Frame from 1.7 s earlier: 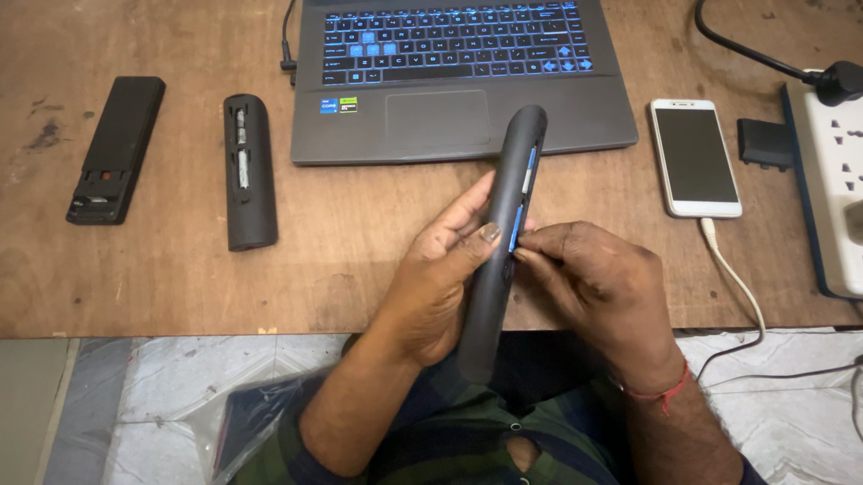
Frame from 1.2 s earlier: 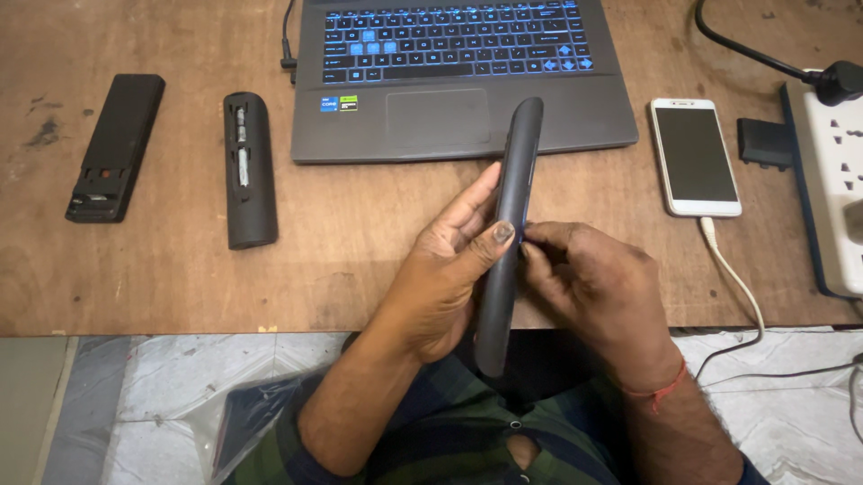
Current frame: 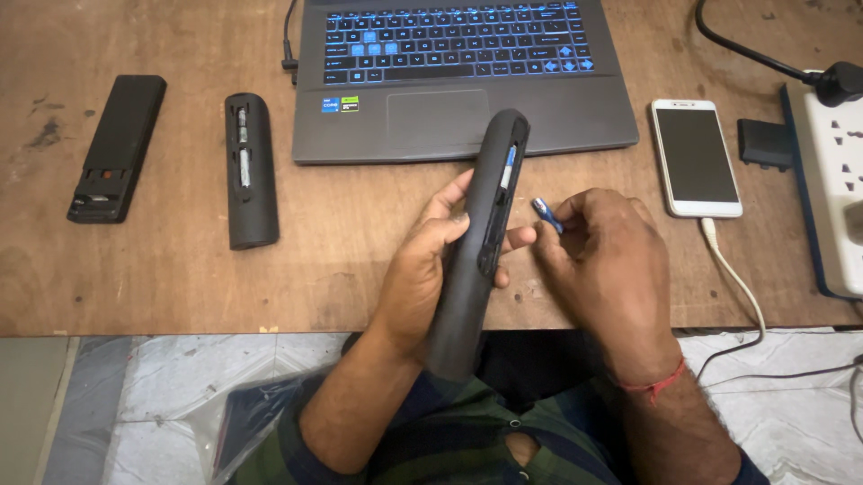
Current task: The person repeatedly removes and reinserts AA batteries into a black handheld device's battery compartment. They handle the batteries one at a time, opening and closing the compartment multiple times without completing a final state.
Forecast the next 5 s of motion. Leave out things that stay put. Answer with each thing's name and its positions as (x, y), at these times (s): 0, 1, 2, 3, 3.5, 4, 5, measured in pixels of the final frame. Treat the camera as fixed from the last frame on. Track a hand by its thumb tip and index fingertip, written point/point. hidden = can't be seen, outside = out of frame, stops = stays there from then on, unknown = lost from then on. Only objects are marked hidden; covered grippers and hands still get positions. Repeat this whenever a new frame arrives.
long black remote control: (479, 245) (490, 274) (493, 276) (490, 272) (484, 266) (479, 262) (498, 263)
blue and silver battery: (546, 214) (549, 220) (549, 220) (549, 220) (549, 220) (549, 220) (561, 195)
blue and silver battery: (508, 167) (546, 207) (540, 208) (547, 202) (579, 204) (583, 208) hidden
left hand: (459, 219)/(482, 172) (475, 234)/(517, 200) (495, 243)/(522, 201) (486, 242)/(508, 195) (465, 242)/(498, 178) (458, 234)/(504, 191) (495, 237)/(516, 183)
right hand: (540, 229)/(565, 216) (541, 226)/(567, 167) (528, 230)/(560, 163) (561, 228)/(562, 210) (581, 213)/(595, 204) (572, 217)/(587, 201) (565, 206)/(581, 200)

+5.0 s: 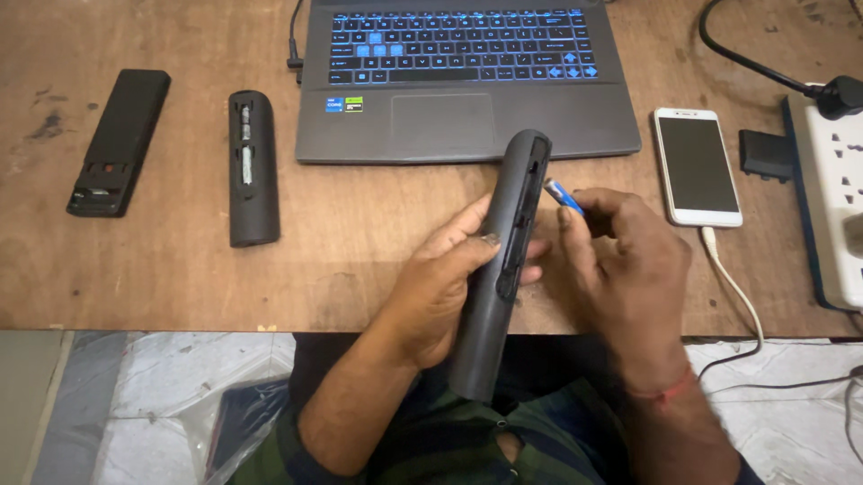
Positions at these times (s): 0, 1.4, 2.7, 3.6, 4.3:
long black remote control: (500, 264) (502, 279) (482, 282) (510, 258) (507, 250)
blue and silver battery: (564, 198) (529, 202) (480, 196) (503, 180) (513, 171)
blue and silver battery: hidden (574, 201) (585, 213) (520, 230) (516, 221)
left hand: (498, 238)/(519, 186) (504, 244)/(516, 198) (468, 239)/(498, 195) (502, 224)/(506, 177) (497, 237)/(490, 173)
right hand: (567, 210)/(583, 204) (537, 234)/(550, 216) (577, 213)/(580, 198) (523, 249)/(532, 240) (528, 264)/(520, 234)

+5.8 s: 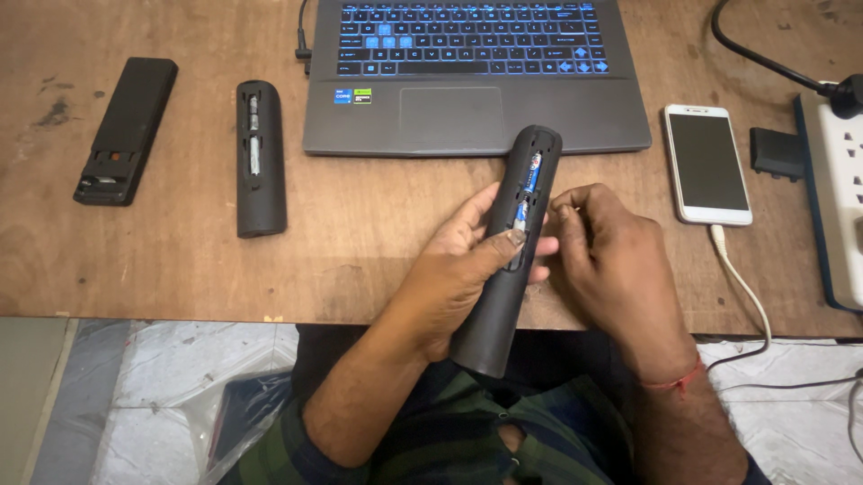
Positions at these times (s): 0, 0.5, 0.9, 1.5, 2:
long black remote control: (508, 251) (509, 242) (501, 242) (186, 163) (201, 153)
blue and silver battery: (533, 171) (530, 159) (519, 157) (184, 86) (201, 92)
blue and silver battery: (520, 217) (517, 208) (507, 209) (184, 138) (197, 126)
left hand: (521, 232)/(514, 183) (513, 236)/(514, 167) (502, 231)/(508, 161) (171, 146)/(158, 100) (195, 136)/(187, 100)
right hand: (563, 210)/(563, 205) (555, 212)/(554, 205) (559, 212)/(558, 204) (568, 222)/(571, 212) (568, 227)/(570, 218)

